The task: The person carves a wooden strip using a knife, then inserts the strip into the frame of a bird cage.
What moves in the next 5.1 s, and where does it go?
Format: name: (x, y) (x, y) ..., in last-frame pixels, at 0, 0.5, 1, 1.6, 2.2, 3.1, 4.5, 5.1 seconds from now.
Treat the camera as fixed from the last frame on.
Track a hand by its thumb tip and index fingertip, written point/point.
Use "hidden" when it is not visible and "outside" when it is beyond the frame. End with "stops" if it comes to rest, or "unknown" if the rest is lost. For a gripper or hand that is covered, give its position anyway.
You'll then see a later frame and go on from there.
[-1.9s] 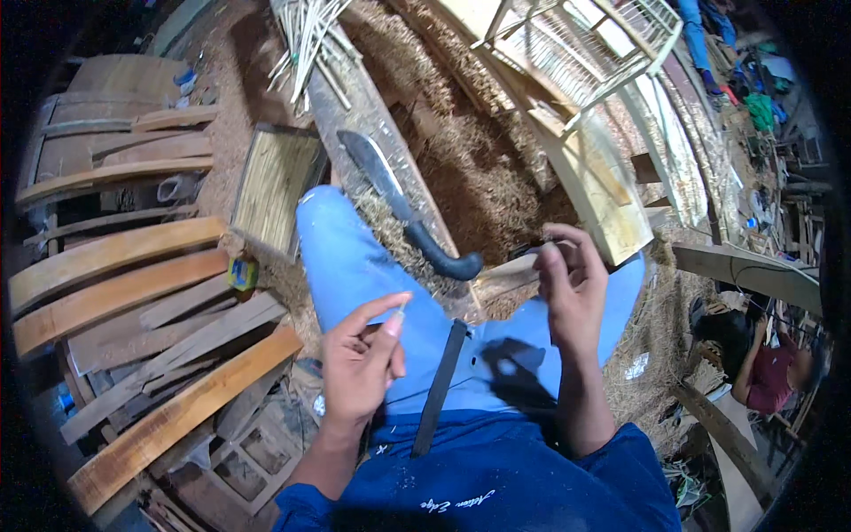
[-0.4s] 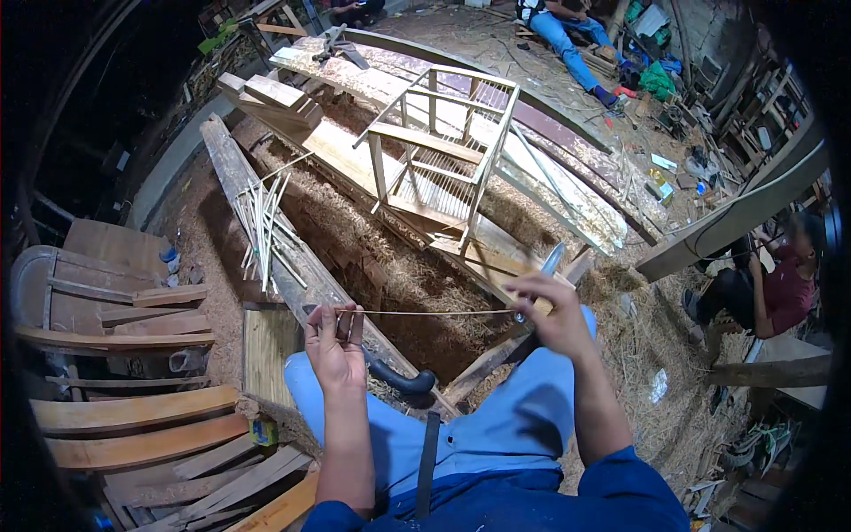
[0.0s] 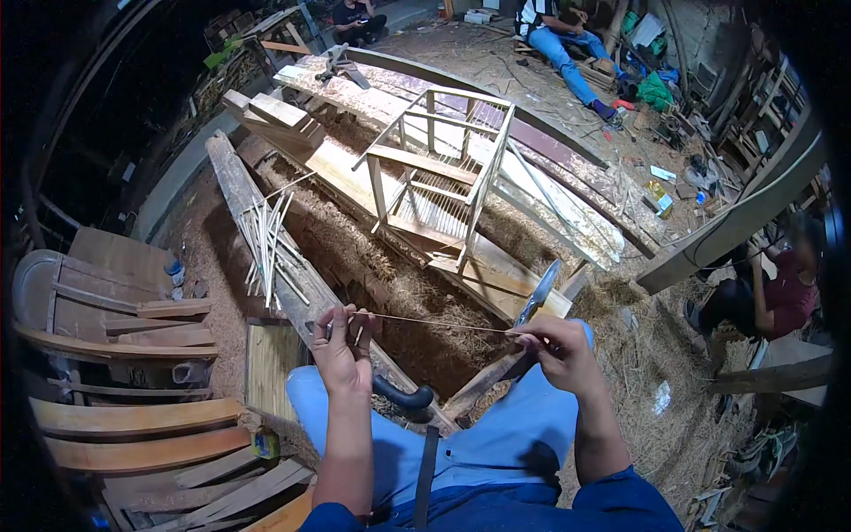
wooden bird cage frame: (436, 176) (436, 176) (436, 176) (446, 169) (436, 175) (277, 399) (287, 392) (289, 395)
thin wooden strip: (436, 323) (448, 311) hidden hidden hidden hidden hidden (381, 349)
left hand: (336, 312)/(332, 310) (356, 289)/(358, 289) (359, 198)/(364, 201) (394, 148)/(390, 162) (380, 176)/(387, 194) (272, 470)/(280, 460) (255, 367)/(255, 358) (256, 367)/(255, 358)
right hand: (521, 340)/(513, 328) (547, 317)/(545, 319) (553, 299)/(548, 293) (562, 313)/(558, 303) (497, 189)/(502, 196) (350, 339)/(352, 343) (325, 357)/(316, 353) (307, 359)/(313, 357)

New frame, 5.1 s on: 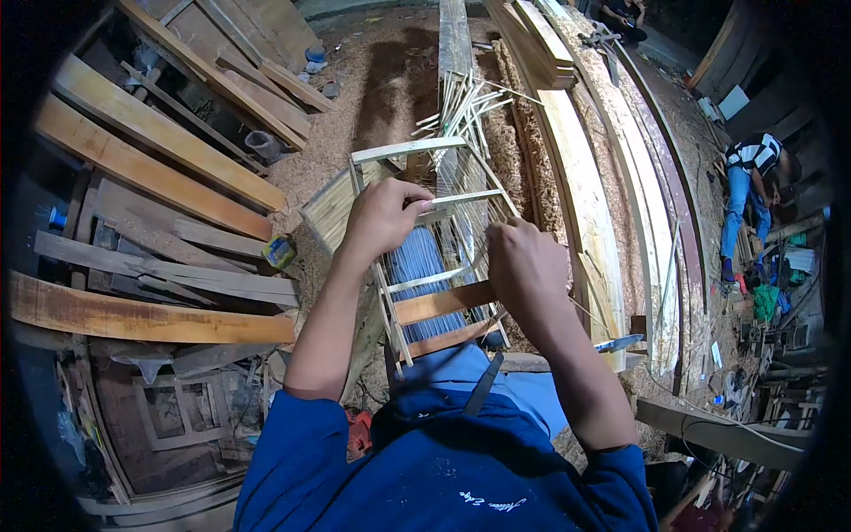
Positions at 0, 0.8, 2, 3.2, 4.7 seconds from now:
thin wooden strip: (565, 293) (545, 288) (515, 264) hidden (470, 297)
left hand: (426, 206)/(428, 198) (425, 205)/(428, 198) (434, 205)/(434, 199) (427, 211)/(428, 204) (408, 220)/(409, 217)
right hand: (498, 246)/(498, 247) (477, 224)/(477, 226) (463, 217)/(465, 217) (472, 252)/(473, 252) (509, 224)/(521, 221)

